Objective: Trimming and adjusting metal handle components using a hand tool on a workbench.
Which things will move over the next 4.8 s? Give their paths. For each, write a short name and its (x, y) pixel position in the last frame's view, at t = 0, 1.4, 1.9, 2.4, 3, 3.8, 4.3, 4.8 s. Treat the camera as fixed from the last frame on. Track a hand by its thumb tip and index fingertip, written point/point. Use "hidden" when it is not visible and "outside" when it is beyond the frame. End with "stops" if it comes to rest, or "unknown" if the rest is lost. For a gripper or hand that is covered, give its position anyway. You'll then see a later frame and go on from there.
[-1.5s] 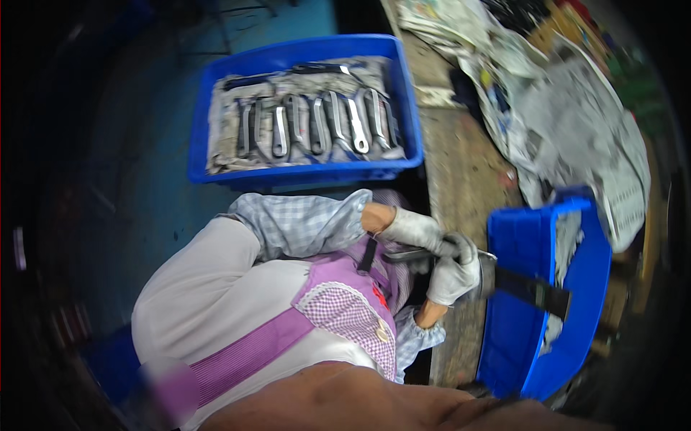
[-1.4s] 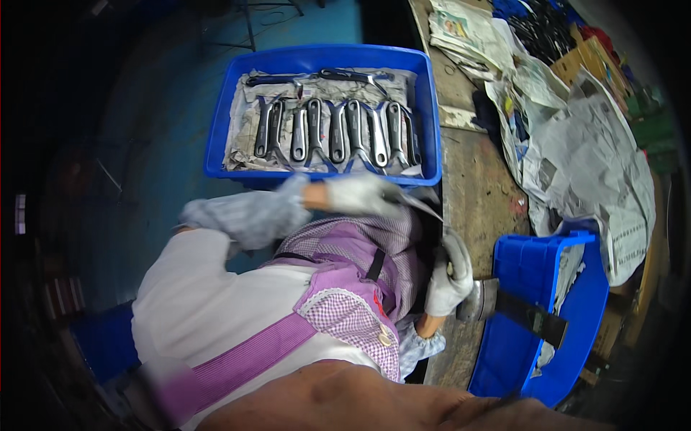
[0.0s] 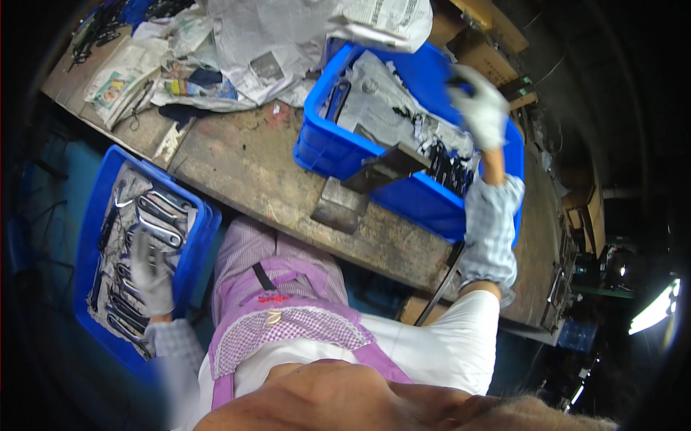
metal handle with forked end: (460, 85) (252, 240) (109, 320) hidden hidden hidden hidden hidden
metal handle with forked end: (337, 100) (337, 100) (337, 100) (337, 100) (337, 100) (337, 100) (352, 90) (345, 96)
left hand: (157, 252)/(146, 235) (252, 252)/(245, 239) (113, 314)/(111, 319) (109, 312)/(101, 307) (128, 312)/(112, 310) (275, 129)/(277, 112) (292, 173)/(292, 165) (289, 174)/(291, 167)
right hand: (449, 93)/(446, 81) (264, 239)/(241, 239) (269, 229)/(251, 225) (273, 234)/(256, 230) (272, 237)/(254, 234) (397, 243)/(386, 236) (348, 102)/(335, 98) (351, 104)/(345, 103)

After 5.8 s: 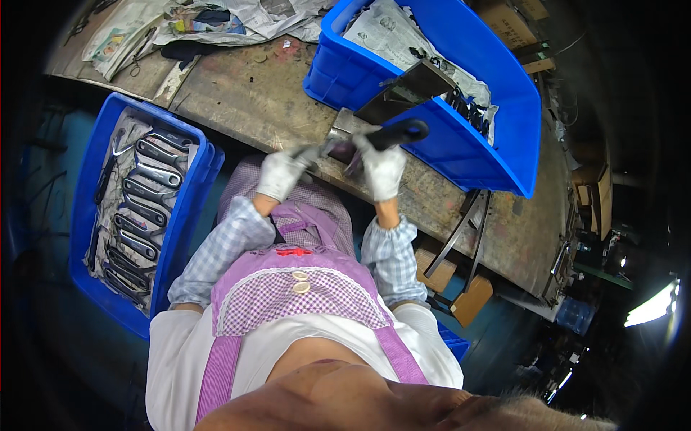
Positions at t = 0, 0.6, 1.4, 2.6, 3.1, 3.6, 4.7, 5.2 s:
metal handle with forked end: (378, 139) (368, 120) (298, 168) hidden (114, 258) (139, 156) (205, 79) (205, 79)
newspaper sheet with green patch and photo: (121, 38) (121, 38) (120, 33) (126, 199) (129, 204) (127, 227) (132, 178) (126, 205)
left hand: (320, 154)/(315, 151) (341, 149)/(317, 147) (102, 69)/(100, 70) (157, 282)/(154, 263) (107, 274)/(92, 269) (106, 326)/(94, 320) (112, 236)/(116, 221) (121, 266)/(126, 246)
right hand: (353, 145)/(356, 143) (352, 148)/(367, 132) (307, 152)/(309, 144) (111, 245)/(116, 238) (128, 245)/(125, 234) (161, 153)/(156, 140) (186, 88)/(193, 68) (136, 144)/(135, 140)

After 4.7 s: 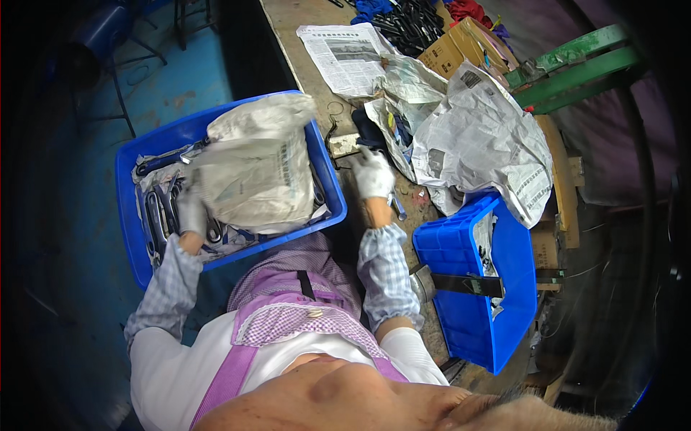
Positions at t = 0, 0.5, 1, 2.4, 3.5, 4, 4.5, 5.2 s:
newspaper sheet with green patch and photo: (254, 167) (225, 178) (208, 184) (218, 191) (210, 188) (212, 190) (219, 181) (233, 168)
left hand: (195, 182)/(205, 174) (167, 205)/(184, 196) (189, 254)/(184, 237) (166, 157)/(152, 153) (178, 195)/(165, 172) (177, 199)/(164, 176) (174, 169)/(164, 154) (167, 177)/(155, 160)
right hand: (350, 159)/(362, 150) (293, 156)/(291, 150) (282, 162)/(286, 141) (262, 163)/(265, 138) (279, 223)/(258, 211) (237, 240)/(226, 237) (240, 219)/(233, 214) (394, 180)/(404, 171)

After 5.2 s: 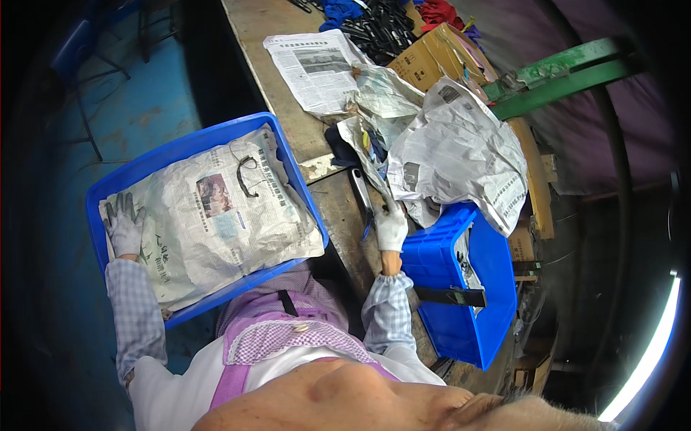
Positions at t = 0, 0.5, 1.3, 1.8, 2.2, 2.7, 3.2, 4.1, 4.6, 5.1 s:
crumpled newspaper sheet with colorful ads: (370, 151) (395, 143) (345, 167) (263, 162) (209, 223) (220, 203) (213, 205) (190, 211) (199, 222) (196, 218)
left hand: (142, 213)/(128, 195) (155, 226)/(149, 207) (324, 146)/(331, 145) (197, 215)/(202, 200) (138, 228)/(157, 218) (169, 214)/(173, 206) (169, 269)/(153, 244) (127, 219)/(114, 197) (135, 235)/(120, 219) (144, 191)/(140, 185)
right hand: (373, 202)/(382, 192) (405, 143)/(404, 136) (345, 202)/(352, 162) (264, 217)/(260, 173) (213, 238)/(196, 222) (191, 203)/(188, 174) (171, 228)/(164, 212) (205, 221)/(186, 199) (201, 289)/(186, 260) (231, 258)/(216, 259)

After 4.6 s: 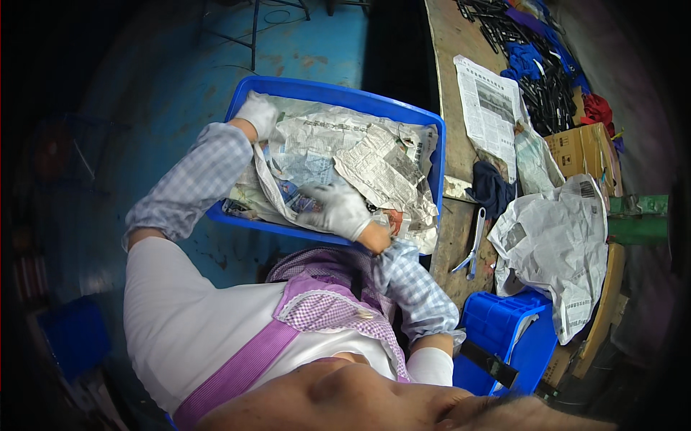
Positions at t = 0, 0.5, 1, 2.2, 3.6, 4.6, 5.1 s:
metal handle with forked end: (477, 240) (477, 240) (477, 240) (477, 240) (315, 130) (297, 107) (323, 134)
left hand: (273, 140)/(266, 120) (301, 113)/(298, 108) (292, 146)/(298, 129) (273, 98)/(267, 88) (293, 161)/(299, 146) (286, 115)/(295, 101) (344, 169)/(352, 154)
right hand: (304, 218)/(306, 188) (345, 213)/(330, 206) (328, 160)/(335, 136) (339, 181)/(341, 164) (330, 147)/(336, 126) (331, 203)/(336, 172) (362, 205)/(370, 182)

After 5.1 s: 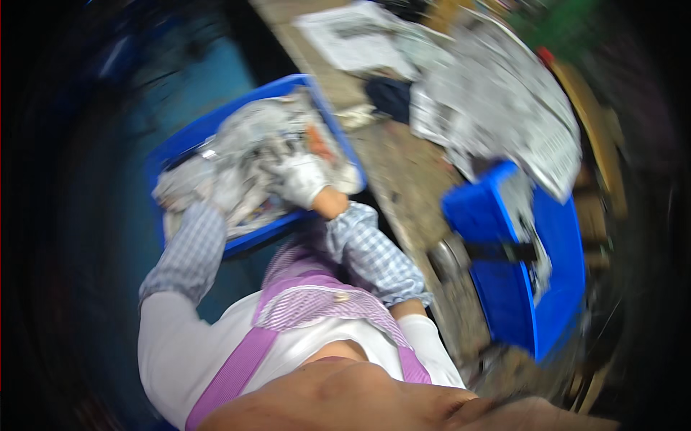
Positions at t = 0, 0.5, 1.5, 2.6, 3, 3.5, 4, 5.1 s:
metal handle with forked end: hidden hidden (554, 254) (470, 242) (375, 252) (260, 170) (259, 169) (304, 176)
left hand: (247, 172)/(246, 156) (250, 163)/(247, 142) (414, 258)/(432, 243) (426, 250)/(413, 234) (403, 243)/(404, 239) (260, 162)/(254, 155) (266, 152)/(261, 140) (416, 255)/(433, 250)
right hand: (270, 188)/(263, 166) (526, 251)/(519, 242) (552, 251)/(548, 251) (443, 261)/(454, 255) (405, 239)/(402, 227) (372, 227)/(365, 214) (479, 282)/(471, 269) (521, 278)/(521, 271)

